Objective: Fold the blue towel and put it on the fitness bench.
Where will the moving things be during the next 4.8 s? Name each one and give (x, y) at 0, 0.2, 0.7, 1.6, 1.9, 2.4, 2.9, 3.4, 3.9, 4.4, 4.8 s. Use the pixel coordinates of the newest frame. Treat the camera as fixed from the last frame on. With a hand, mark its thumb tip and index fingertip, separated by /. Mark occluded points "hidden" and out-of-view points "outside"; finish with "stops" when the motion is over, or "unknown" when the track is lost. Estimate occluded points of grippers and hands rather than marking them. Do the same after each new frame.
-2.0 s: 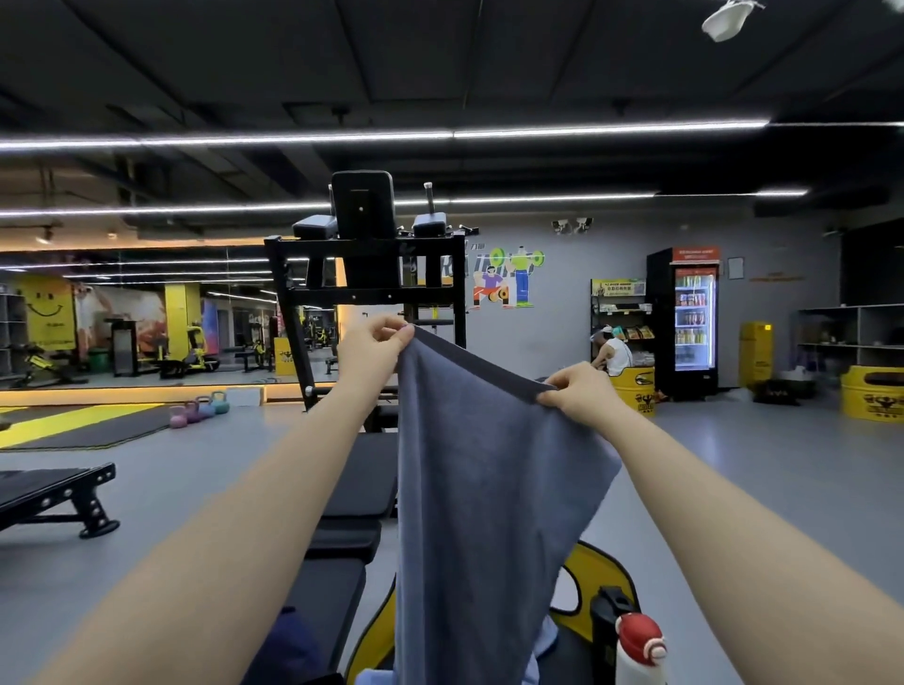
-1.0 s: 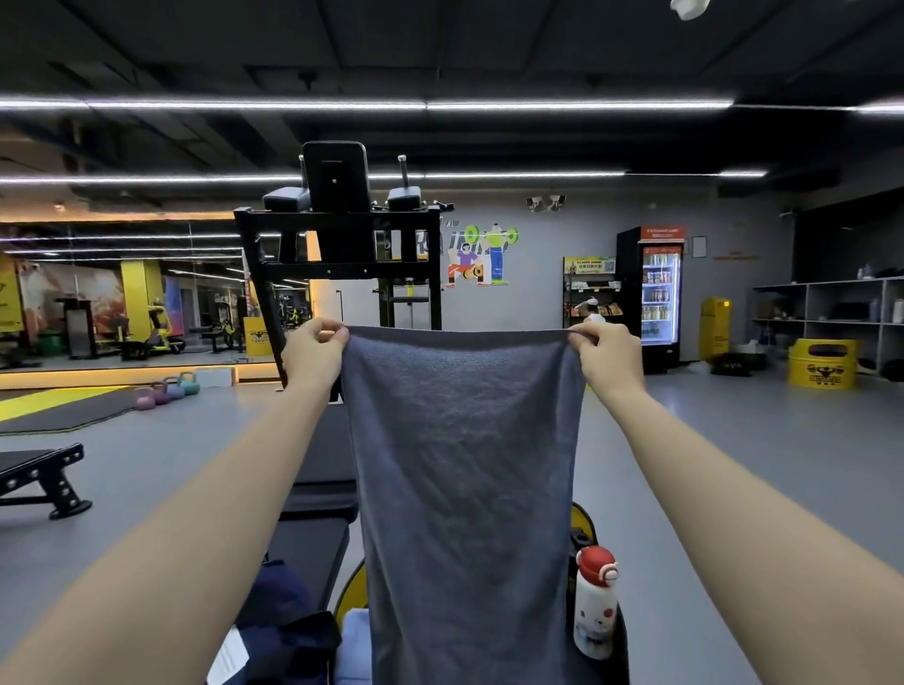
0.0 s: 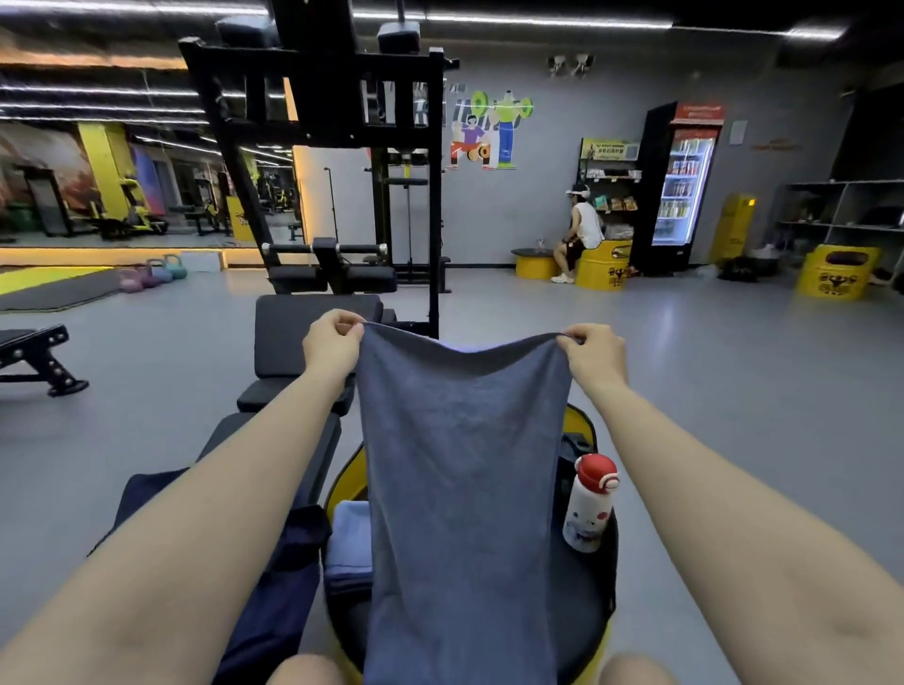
blue towel: (460, 516) (458, 539) (458, 587) (461, 637) (466, 635) (475, 639) (474, 637) (464, 622) (468, 539) (469, 510) (466, 503)
left hand: (354, 322)/(362, 319) (360, 357)/(369, 353) (373, 463)/(384, 460) (386, 607)/(388, 622) (411, 607)/(409, 637) (413, 612)/(418, 627) (421, 615)/(423, 622) (403, 552)/(408, 558) (387, 491)/(392, 473) (374, 430)/(370, 421) (369, 416)/(362, 418)
right hand: (565, 334)/(559, 336) (547, 363)/(544, 367) (538, 463)/(532, 463) (529, 617)/(529, 627) (540, 600)/(539, 610) (544, 600)/(541, 603) (535, 594)/(532, 596) (529, 567)/(528, 557) (541, 489)/(540, 475) (563, 428)/(564, 427) (573, 430)/(580, 418)

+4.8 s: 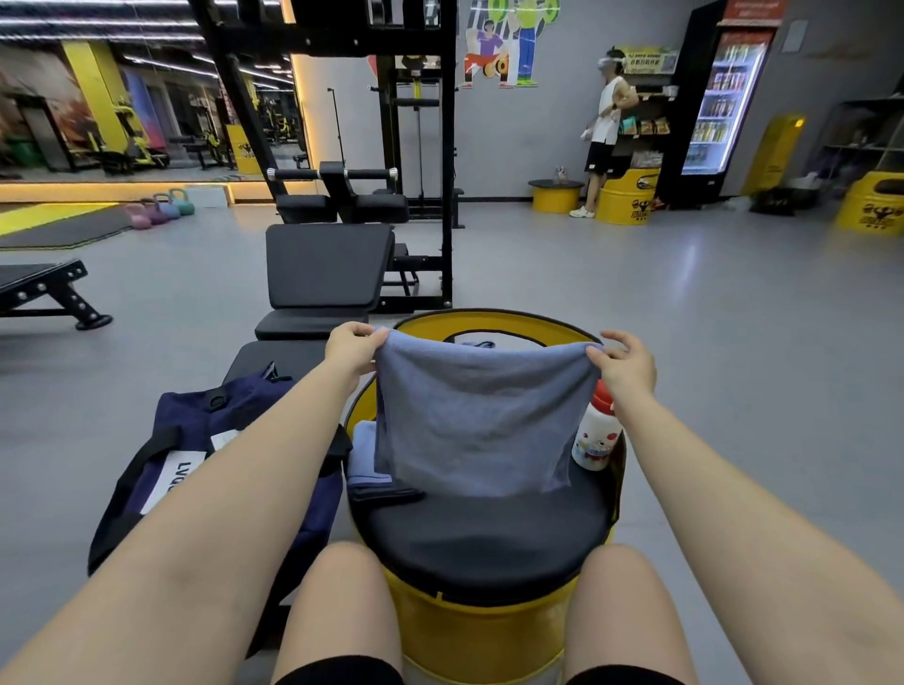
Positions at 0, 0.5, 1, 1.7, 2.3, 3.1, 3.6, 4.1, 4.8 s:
blue towel: (480, 415) (482, 406) (485, 421) (503, 449) (490, 497) (487, 503) (487, 533) stops
left hand: (384, 333)/(378, 335) (391, 338)/(393, 329) (388, 349)/(390, 338) (402, 370)/(406, 379) (403, 424)/(406, 425) (403, 446)/(410, 444) (400, 529)/(408, 530) (433, 540)/(436, 544) (433, 563)/(453, 542)
right hand: (589, 347)/(597, 336) (595, 350)/(592, 342) (597, 356)/(593, 352) (620, 379)/(623, 383) (579, 422)/(578, 420) (570, 443)/(567, 441) (570, 537)/(568, 537) (571, 541)/(574, 542) (557, 533)/(561, 510)

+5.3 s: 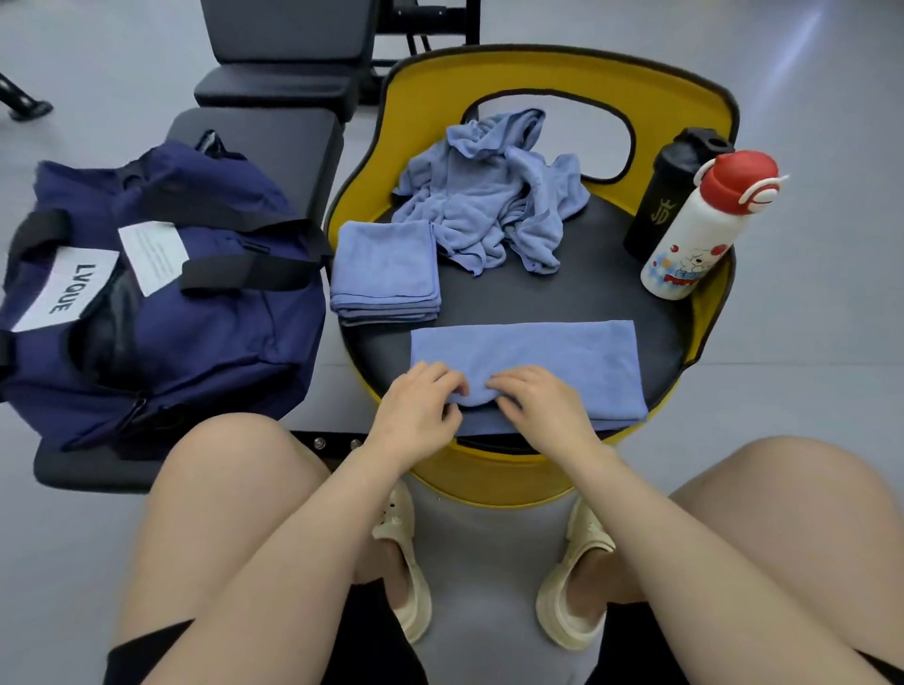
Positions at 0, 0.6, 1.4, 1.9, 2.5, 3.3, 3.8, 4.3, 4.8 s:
blue towel: (525, 370) (524, 376) (517, 376) (516, 379) (511, 379) (487, 371) (509, 366) (537, 363) (543, 368)
left hand: (453, 398)/(461, 389) (427, 355)/(420, 363) (517, 384)/(508, 339) (513, 401)/(503, 349) (423, 363)/(404, 371) (425, 324)/(423, 318) (475, 401)/(480, 339) (478, 396)/(523, 342) (515, 407)/(537, 356)
right hand: (499, 394)/(490, 377) (517, 418)/(487, 404) (553, 359)/(549, 326) (607, 367)/(631, 342) (569, 362)/(585, 325) (480, 367)/(497, 335) (505, 350)/(497, 355) (584, 356)/(575, 363) (596, 370)/(610, 347)

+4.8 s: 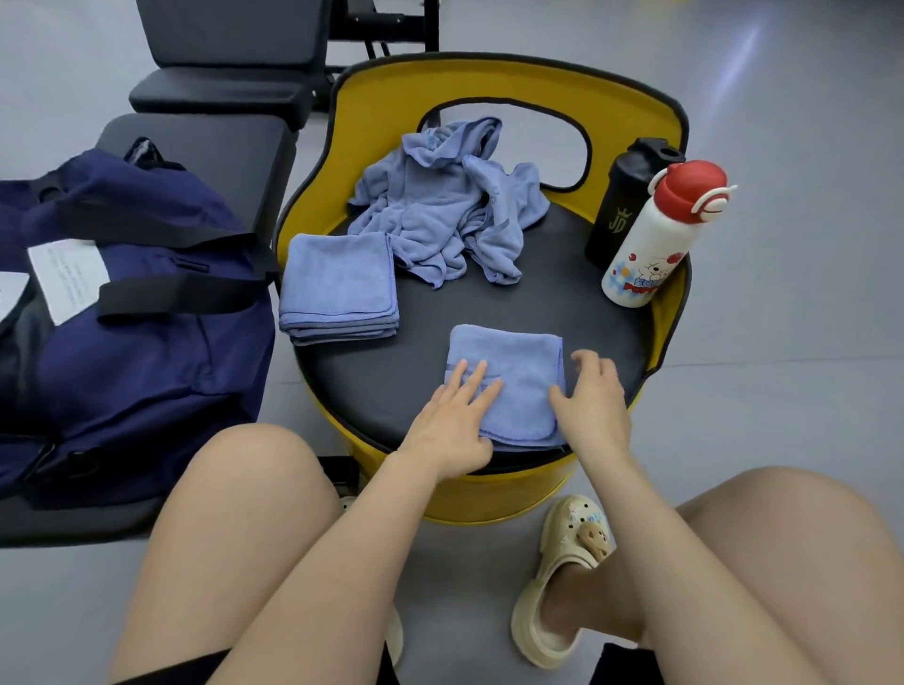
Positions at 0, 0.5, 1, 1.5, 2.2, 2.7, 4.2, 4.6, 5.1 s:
blue towel: (507, 384) (506, 383) (505, 381) (464, 329) (442, 269) (449, 249) (449, 249) (449, 249) hidden
blue towel: (438, 198) (438, 198) (438, 198) (438, 198) (438, 198) (438, 198) (413, 29) outside outside
left hand: (480, 426)/(501, 371) (495, 373)/(485, 332) (483, 386)/(485, 346) (450, 346)/(449, 309) (431, 293)/(430, 260) (436, 228)/(440, 217) outside outside unknown
right hand: (561, 384)/(574, 359) (510, 380)/(526, 346) (517, 398)/(532, 362) (480, 349)/(493, 318) (453, 295)/(464, 268) (473, 230)/(473, 209) outside outside unknown

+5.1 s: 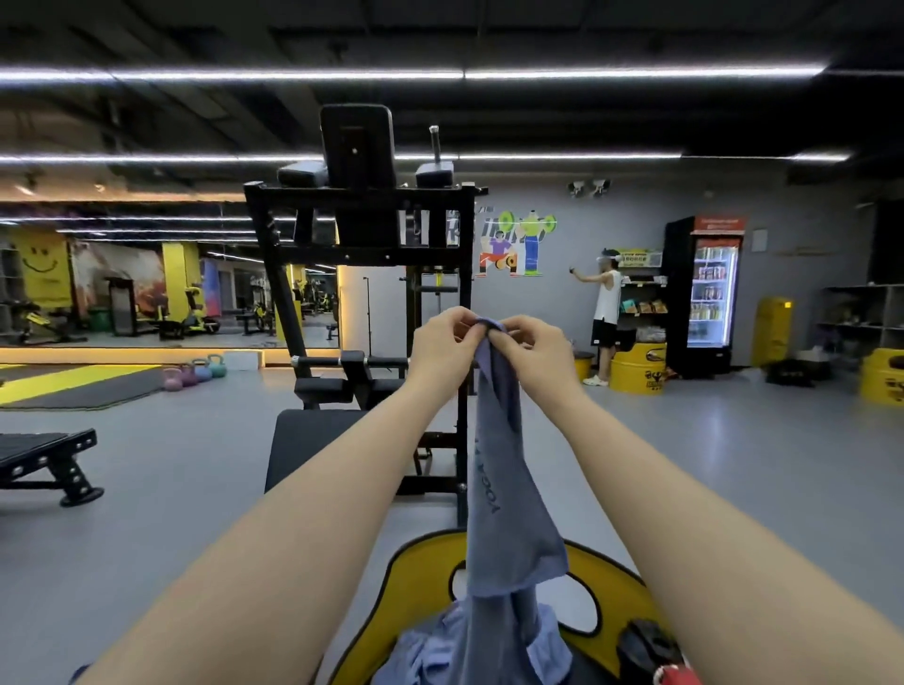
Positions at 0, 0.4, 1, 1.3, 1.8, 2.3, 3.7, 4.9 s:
blue towel: (506, 523) (573, 528) (522, 554) (542, 549) (529, 615) (558, 676) outside outside
left hand: (480, 319)/(485, 321) (532, 322)/(531, 317) (530, 332)/(526, 319) (420, 381)/(432, 374) (334, 335)/(349, 330) (334, 264)/(350, 262) (377, 644)/(393, 632) outside
right hand: (493, 329)/(488, 329) (527, 277)/(526, 286) (579, 264)/(566, 263) (619, 259)/(603, 253) (726, 271)/(707, 267) (845, 278)/(816, 272) (602, 645)/(595, 641) outside

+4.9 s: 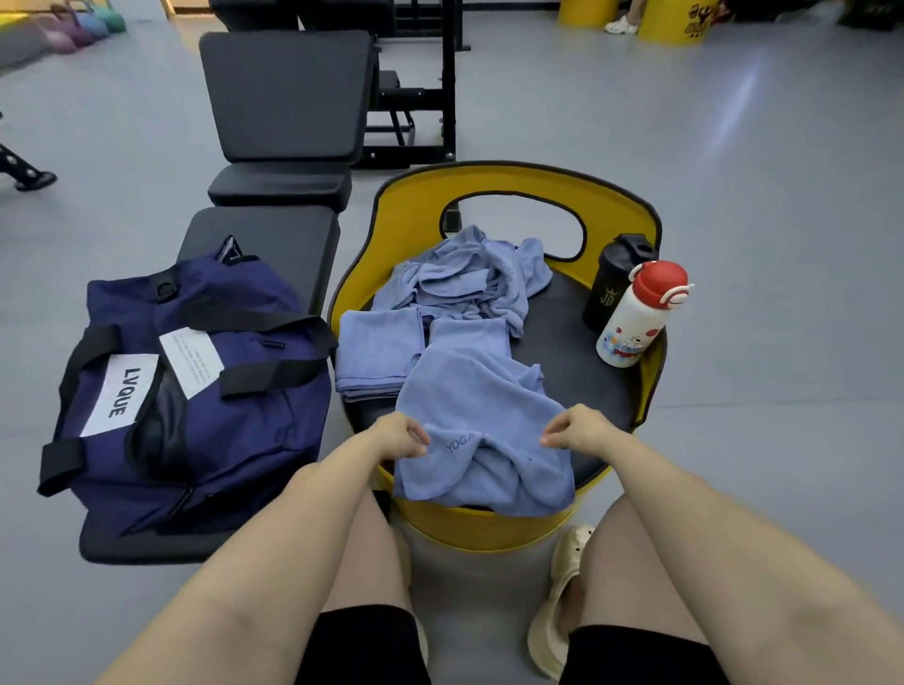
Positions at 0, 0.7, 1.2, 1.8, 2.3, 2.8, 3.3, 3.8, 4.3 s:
blue towel: (480, 435) (487, 430) (496, 432) (490, 421) (486, 359) (490, 362) (497, 350) (491, 361) (480, 381)
left hand: (421, 455)/(428, 449) (419, 359)/(432, 373) (461, 362)/(458, 353) (432, 338)/(438, 338) (368, 296)/(370, 285) (366, 290)/(362, 272) (370, 269)/(361, 250) (346, 272)/(333, 238) (334, 275)/(324, 246)
right hand: (539, 443)/(542, 443) (532, 370)/(534, 380) (540, 370)/(533, 369) (557, 342)/(551, 346) (602, 304)/(599, 287) (630, 290)/(630, 278) (635, 273)/(648, 265) (654, 267)/(656, 260) (653, 306)/(663, 284)

